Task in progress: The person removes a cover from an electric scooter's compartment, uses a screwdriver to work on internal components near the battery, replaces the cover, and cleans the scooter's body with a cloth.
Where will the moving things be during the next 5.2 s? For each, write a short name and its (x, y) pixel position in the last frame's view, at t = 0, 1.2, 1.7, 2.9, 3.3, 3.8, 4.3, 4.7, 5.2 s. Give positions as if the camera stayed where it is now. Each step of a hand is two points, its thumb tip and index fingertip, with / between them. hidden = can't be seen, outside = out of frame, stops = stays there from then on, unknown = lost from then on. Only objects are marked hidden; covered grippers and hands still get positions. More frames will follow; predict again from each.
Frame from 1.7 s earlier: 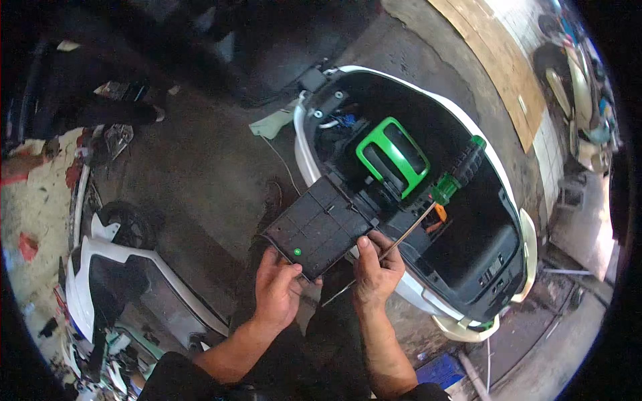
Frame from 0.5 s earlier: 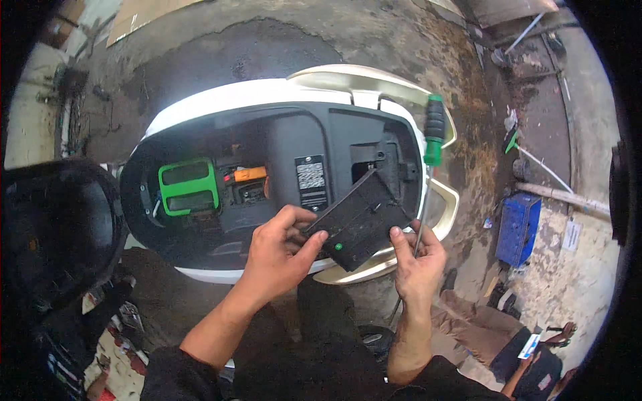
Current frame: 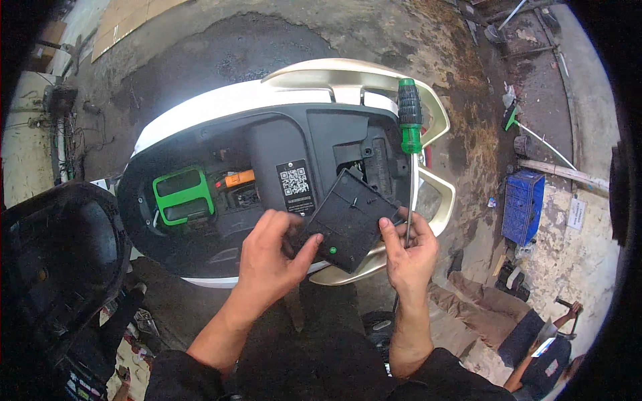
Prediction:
black plastic cover with green dot: (350, 221) (328, 221) stops
long screwdriver with green and black handle: (414, 180) (472, 229) (306, 300) (325, 284) (313, 297) (291, 282) (266, 235) (265, 205) (273, 178)
small metal screw: hidden (258, 262) (210, 264) (196, 235) (227, 207) (239, 195) hidden hidden hidden
left hand: (314, 239)/(299, 227) (262, 270)/(257, 256) (196, 258)/(196, 253) (189, 234)/(186, 230) (214, 205)/(223, 202) (236, 203)/(242, 194) (247, 189)/(249, 176) (255, 199)/(250, 179) (243, 234)/(241, 223)
right hand: (385, 224)/(397, 215) (468, 249)/(449, 220) (284, 297)/(308, 287) (267, 269)/(294, 264) (274, 272)/(274, 265) (264, 257)/(263, 250) (245, 210)/(244, 204) (239, 190)/(240, 183) (240, 174)/(243, 173)

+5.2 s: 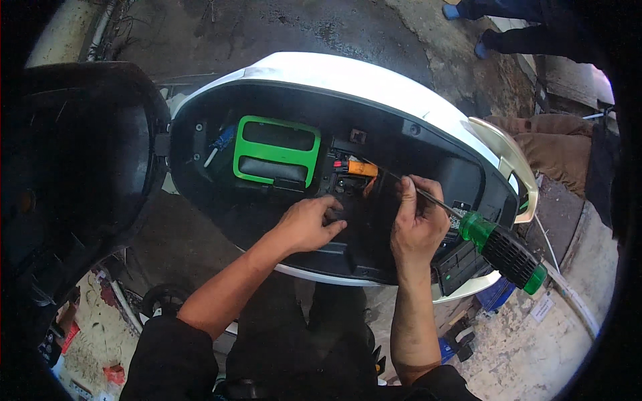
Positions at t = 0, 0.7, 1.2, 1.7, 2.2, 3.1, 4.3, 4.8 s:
long screwdriver with green and black handle: (447, 209) (433, 237) (446, 223) (456, 229) (473, 271) (473, 290) (460, 274) (441, 258)
left hand: (343, 226)/(336, 211) (376, 186)/(364, 170) (377, 187)/(354, 158) (365, 184)/(350, 158) (354, 187)/(359, 169) (314, 205)/(318, 201) (311, 271)/(301, 255) (313, 268)/(303, 253)
right hand: (410, 183)/(409, 182) (405, 207)/(404, 202) (413, 194)/(408, 191) (420, 199)/(415, 195) (444, 246)/(441, 240) (458, 305)/(440, 302) (439, 277)/(425, 277) (424, 268)/(411, 267)

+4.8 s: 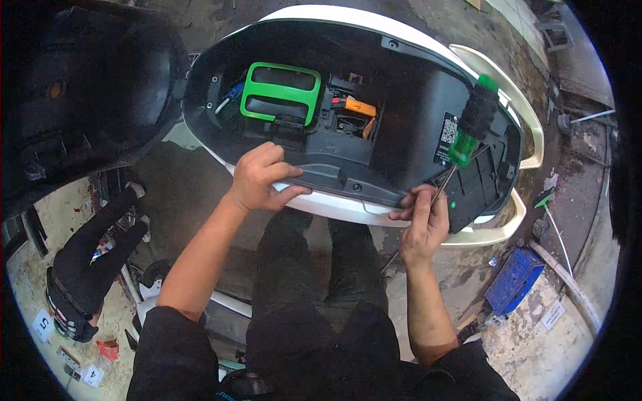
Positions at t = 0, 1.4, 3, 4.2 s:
long screwdriver with green and black handle: (444, 181) (465, 271) (494, 282) (491, 290)
left hand: (307, 192)/(296, 172) (293, 145)/(284, 151) (292, 143)/(283, 149) (365, 199)/(363, 172)
right hand: (426, 192)/(413, 195) (432, 274)/(440, 255) (460, 251)/(471, 242) (438, 269)/(481, 246)

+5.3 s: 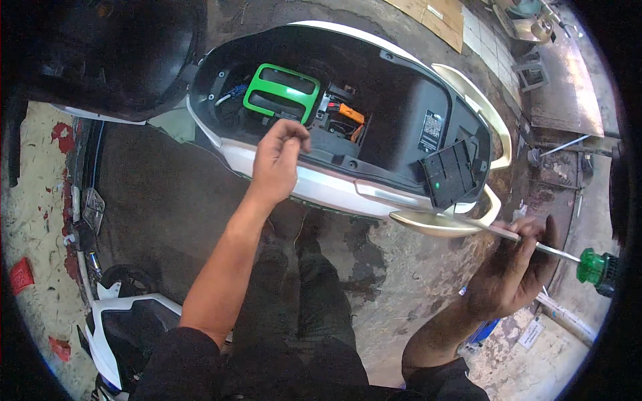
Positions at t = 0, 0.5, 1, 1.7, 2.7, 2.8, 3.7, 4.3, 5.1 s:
long screwdriver with green and black handle: (512, 237) (471, 243) (474, 220) (457, 239) (417, 247) (415, 246) (492, 164) (487, 125) (483, 126)
left hand: (310, 142)/(313, 137) (348, 188)/(344, 159) (349, 188)/(345, 160) (349, 186)/(343, 161) (356, 186)/(340, 162) (360, 181)/(338, 165) (319, 128)/(326, 120) (367, 98)/(372, 100) (369, 80)/(377, 82)
right hand: (528, 239)/(549, 213) (455, 242)/(462, 233) (458, 219)/(467, 212) (432, 234)/(445, 226) (388, 244)/(403, 242) (386, 245)/(401, 243) (506, 159)/(514, 164) (503, 122)/(512, 128) (499, 127)/(508, 131)

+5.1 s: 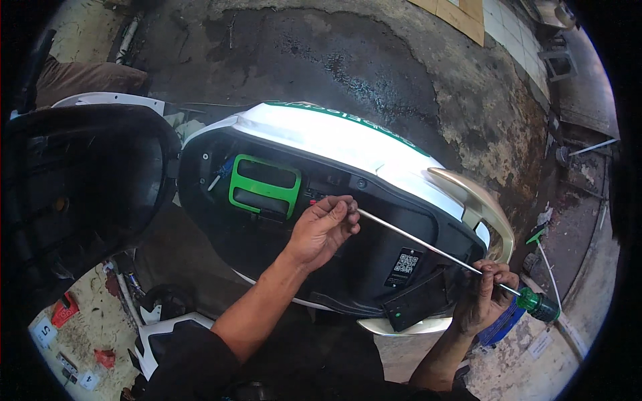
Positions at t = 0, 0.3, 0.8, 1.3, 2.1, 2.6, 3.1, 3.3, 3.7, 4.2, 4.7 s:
long screwdriver with green and black handle: (466, 266) (463, 264) (464, 263) (471, 268) (462, 327) (492, 275) (500, 256) (493, 255) (510, 241) (507, 355) outside
small metal screw: (354, 209) (355, 204) (361, 196) (368, 181) (377, 176) (383, 173) (390, 173) (382, 174) (378, 177) (371, 183) (353, 186)
left hand: (339, 203)/(350, 201) (338, 201)/(348, 202) (348, 195)/(359, 200) (328, 190)/(349, 206) (374, 239)/(373, 207) (422, 231)/(428, 209) (427, 231)/(425, 211) (426, 224)/(427, 204) (424, 218)/(432, 199) (282, 198)/(290, 192) (190, 265)/(198, 253)
right hand: (485, 271)/(495, 277) (483, 273)/(493, 279) (485, 275)/(495, 277) (482, 279)/(493, 285) (410, 281)/(430, 281) (454, 260)/(471, 235) (480, 248)/(496, 228) (480, 254)/(496, 239) unknown

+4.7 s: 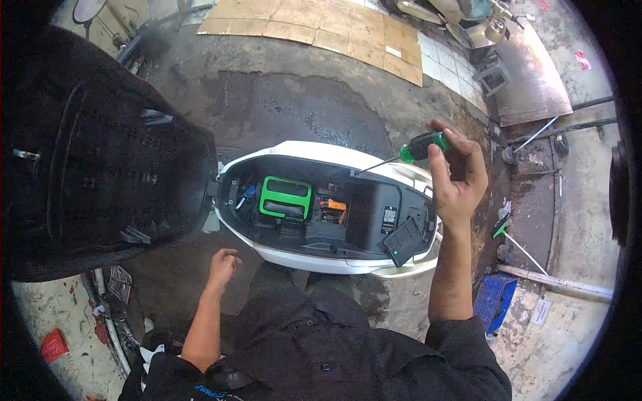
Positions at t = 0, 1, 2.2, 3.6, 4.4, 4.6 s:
long screwdriver with green and black handle: (399, 156) (415, 162) (457, 275) (428, 258) stops
small metal screw: hidden hidden (365, 261) (342, 267) (341, 260) (339, 259)
left hand: (233, 260)/(237, 252) (238, 262)/(237, 252) (361, 259)/(362, 257) (335, 265)/(339, 264) (332, 259)/(340, 260) (330, 258)/(337, 260)
right hand: (432, 145)/(447, 137) (452, 146)/(470, 142) (516, 271)/(510, 274) (492, 233)/(484, 240) (490, 238)/(482, 244) (482, 249)/(473, 245)

